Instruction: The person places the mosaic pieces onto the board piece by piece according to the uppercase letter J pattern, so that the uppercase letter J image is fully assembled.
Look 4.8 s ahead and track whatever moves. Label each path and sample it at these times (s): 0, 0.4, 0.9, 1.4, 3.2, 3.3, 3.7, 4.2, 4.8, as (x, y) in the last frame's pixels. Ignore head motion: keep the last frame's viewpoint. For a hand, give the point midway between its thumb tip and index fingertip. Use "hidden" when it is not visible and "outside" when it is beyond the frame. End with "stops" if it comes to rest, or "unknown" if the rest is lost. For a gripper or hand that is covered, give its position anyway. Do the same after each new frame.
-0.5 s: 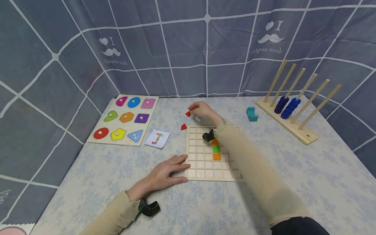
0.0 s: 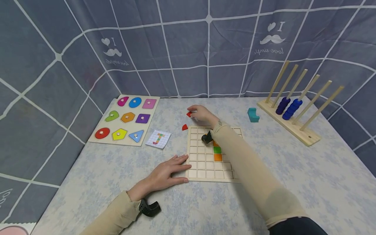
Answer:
red quarter-circle mosaic piece: (189, 114) (190, 117) (194, 121) (210, 131) (218, 166) stops
right hand: (187, 112) (188, 114) (192, 120) (208, 131) (216, 167) (216, 167) (217, 166) (202, 134) (185, 124)

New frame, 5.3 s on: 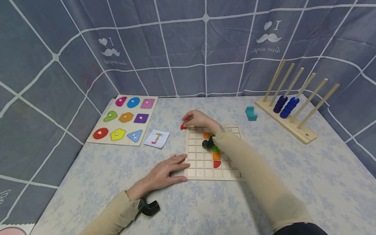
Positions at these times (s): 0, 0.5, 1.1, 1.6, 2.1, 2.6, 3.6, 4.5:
red quarter-circle mosaic piece: (183, 127) (183, 126) (184, 122) (197, 125) (208, 158) (209, 164) stops
right hand: (181, 123) (181, 125) (182, 123) (195, 124) (204, 155) (205, 162) (205, 165) (208, 165)

